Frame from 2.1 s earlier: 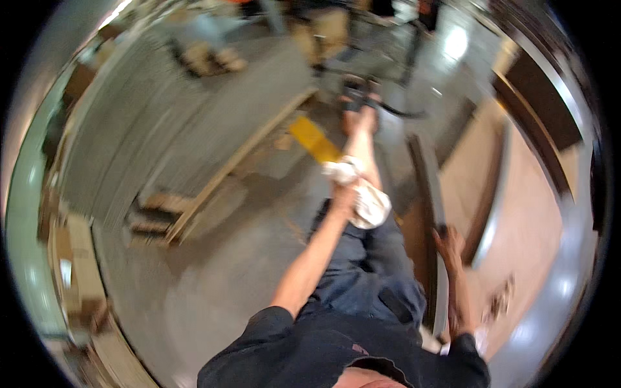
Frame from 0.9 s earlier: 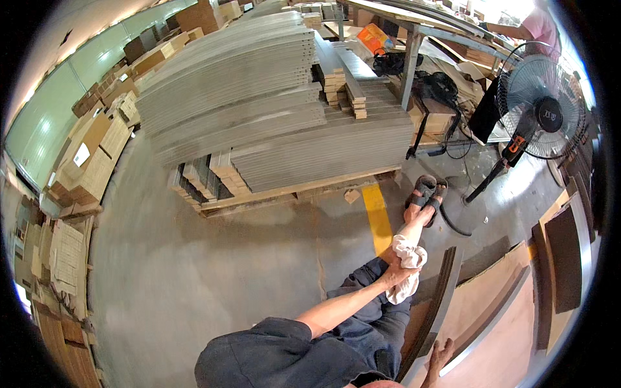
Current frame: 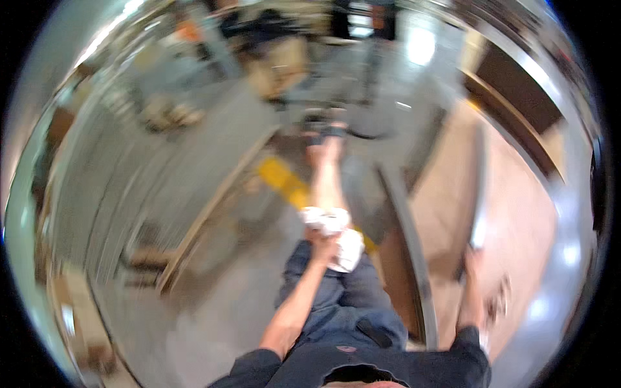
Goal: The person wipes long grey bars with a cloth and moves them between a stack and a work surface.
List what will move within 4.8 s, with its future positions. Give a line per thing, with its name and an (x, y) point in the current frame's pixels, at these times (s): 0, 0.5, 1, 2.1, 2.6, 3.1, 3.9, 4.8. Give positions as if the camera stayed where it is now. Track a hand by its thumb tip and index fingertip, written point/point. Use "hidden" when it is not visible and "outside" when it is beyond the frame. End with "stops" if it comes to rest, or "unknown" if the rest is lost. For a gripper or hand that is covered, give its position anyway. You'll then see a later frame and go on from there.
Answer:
white cloth: (336, 235) (328, 230) (289, 181) (391, 253) (337, 221) (379, 228) (335, 203) (331, 237)
long grey bar: (481, 189) (468, 212) (357, 250) (344, 167) (309, 178) (422, 190) (486, 250) (421, 253)
left hand: (338, 231)/(325, 219) (315, 209)/(329, 205) (262, 139)/(271, 134) (406, 258)/(396, 244) (353, 216)/(349, 195) (411, 246)/(406, 230) (359, 213)/(342, 185) (321, 223)/(309, 210)
right hand: (465, 249)/(468, 249) (440, 291)/(454, 283) (397, 320)/(409, 300) (404, 287)/(417, 265) (404, 288)/(417, 269) (426, 297)/(446, 239) (539, 252)/(538, 220) (424, 280)/(430, 264)

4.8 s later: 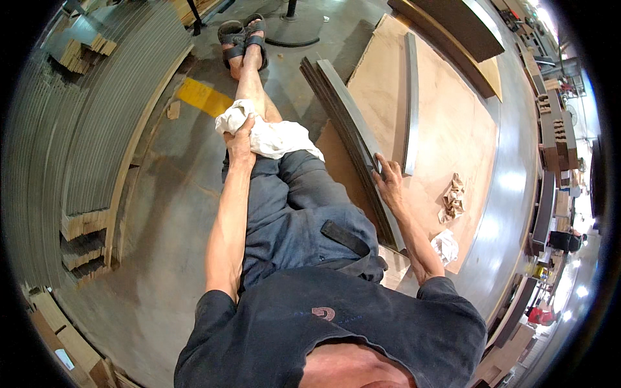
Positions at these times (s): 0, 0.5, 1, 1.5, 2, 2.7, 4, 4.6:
white cloth: (267, 133) (269, 136) (265, 134) (267, 134) (267, 134) (269, 93) (306, 51) (206, 98)
long grey bar: (412, 102) (412, 102) (412, 102) (421, 90) (416, 98) (350, 81) (455, 30) (476, 113)
left hand: (254, 117)/(239, 110) (246, 118)/(242, 109) (248, 115)/(239, 108) (249, 115)/(240, 110) (249, 117)/(237, 109) (234, 57)/(248, 54) (372, 91)/(380, 74) (225, 96)/(214, 87)
right hand: (376, 173)/(379, 154) (358, 162)/(366, 145) (350, 159)/(365, 150) (392, 149)/(408, 145) (397, 149)/(407, 149) (370, 207)/(383, 187) (450, 116)/(448, 66) (543, 136)/(538, 110)

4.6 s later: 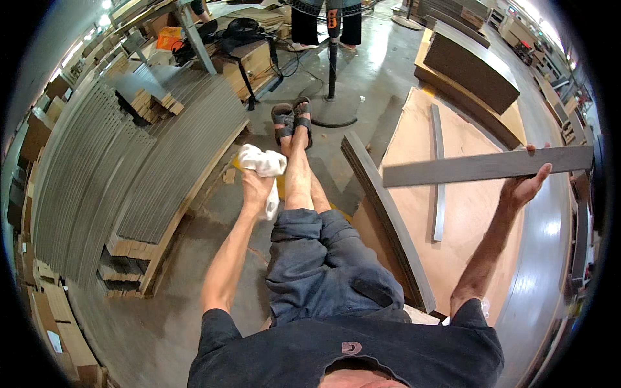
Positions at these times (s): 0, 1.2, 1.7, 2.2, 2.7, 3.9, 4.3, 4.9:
white cloth: (262, 170) (329, 186) (319, 216) (316, 215) (313, 216) (308, 219) (307, 217) (316, 210)
long grey bar: (485, 167) (377, 203) (395, 211) (394, 206) (392, 212) (393, 219) stops
left hand: (278, 170)/(269, 161) (332, 168)/(330, 167) (313, 191)/(311, 191) (309, 192)/(312, 194) (306, 192)/(309, 193) (306, 197)/(302, 194) (304, 195)/(302, 194) (311, 179)/(317, 181)
right hand: (545, 165)/(538, 142) (387, 232)/(395, 219) (398, 230)/(410, 220) (394, 230)/(407, 221) (392, 239)/(404, 230) (427, 222)/(440, 218) (424, 215)/(433, 218) (403, 236)/(417, 229)

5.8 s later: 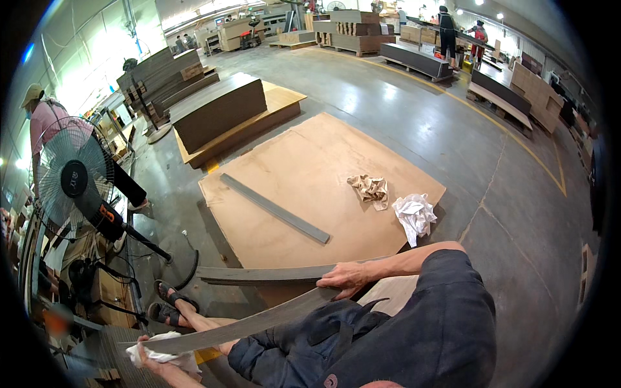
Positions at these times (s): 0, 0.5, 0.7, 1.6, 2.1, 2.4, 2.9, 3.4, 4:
white cloth: (163, 354) (178, 291) (165, 282) (190, 343) (193, 301) (195, 311) (176, 333) (203, 315) (241, 320)
long grey bar: (238, 329) (119, 250) (150, 204) (313, 143) (258, 310) (250, 310) (236, 310) (209, 311) (223, 286)
left hand: (141, 341)/(146, 338) (191, 278)/(173, 272) (190, 272)/(180, 266) (163, 326)/(162, 322) (146, 299)/(152, 291) (176, 298)/(176, 291) (142, 321)/(141, 312) (164, 313)/(165, 300) (202, 311)/(204, 307)
right hand: (335, 301)/(323, 286) (259, 304)/(245, 279) (235, 263)/(223, 232) (315, 96)/(294, 99) (262, 309)/(276, 322) (252, 309)/(265, 326) (301, 307)/(270, 287) (285, 307)/(271, 318) (298, 294)/(279, 275)

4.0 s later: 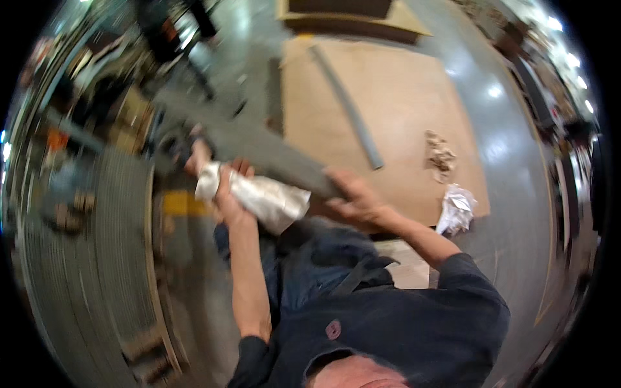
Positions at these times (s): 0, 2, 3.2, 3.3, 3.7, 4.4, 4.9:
white cloth: (257, 196) (250, 224) (199, 172) (168, 178) (159, 217) (146, 239) (121, 258)
long grey bar: (262, 150) (328, 176) stops
long grey bar: (348, 105) (340, 98) (242, 204) (238, 220) (254, 245) (234, 241) (225, 238)
left hand: (222, 167)/(226, 163) (217, 207)/(226, 210) (135, 172)/(154, 151) (137, 171)/(157, 147) (176, 158)/(192, 138) (175, 156)/(184, 143) (116, 212)/(119, 207)
right hand: (331, 202)/(326, 172) (358, 161)/(370, 146) (355, 241)/(353, 221) (361, 241)/(357, 221) (363, 246)/(355, 229) (354, 238)/(345, 220) (342, 234)/(331, 216)

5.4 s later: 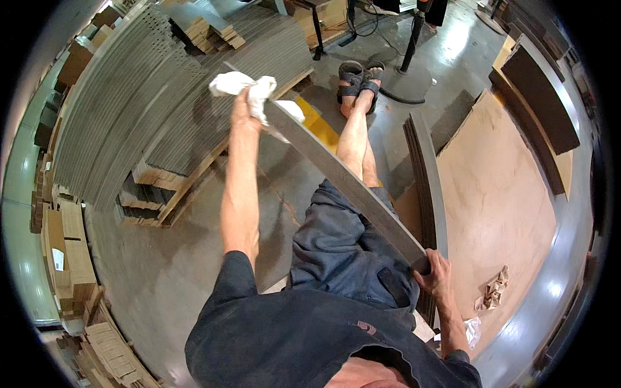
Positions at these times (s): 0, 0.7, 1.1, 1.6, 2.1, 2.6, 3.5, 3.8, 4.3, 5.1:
white cloth: (250, 92) (393, 121) (417, 111) (313, 109) (428, 176) (352, 105) (499, 165) (478, 209) (468, 206) (468, 206)
long grey bar: (436, 209) (436, 209) (436, 209) (436, 209) (436, 209) (436, 209) (436, 209) (436, 209) (436, 209) (447, 218)
long grey bar: (347, 184) (368, 1) (570, 212) (565, 223) (506, 196) (420, 224) (513, 256) (524, 214) (393, 194) (397, 202)
left hand: (248, 84)/(257, 81) (422, 146)/(418, 131) (446, 161)/(458, 147) (319, 88)/(318, 86) (453, 174)/(456, 149) (390, 81)/(382, 66) (508, 165)/(503, 165) (479, 217)/(478, 207) (399, 183)/(407, 184) (404, 194)/(405, 198)
right hand: (416, 273)/(425, 253) (401, 220)/(420, 193) (508, 186)/(509, 160) (584, 248)/(585, 214) (527, 170)/(500, 165) (446, 234)/(417, 245) (520, 257)/(508, 253) (515, 239)/(511, 233) (418, 217)/(427, 198) (442, 237)/(453, 228)

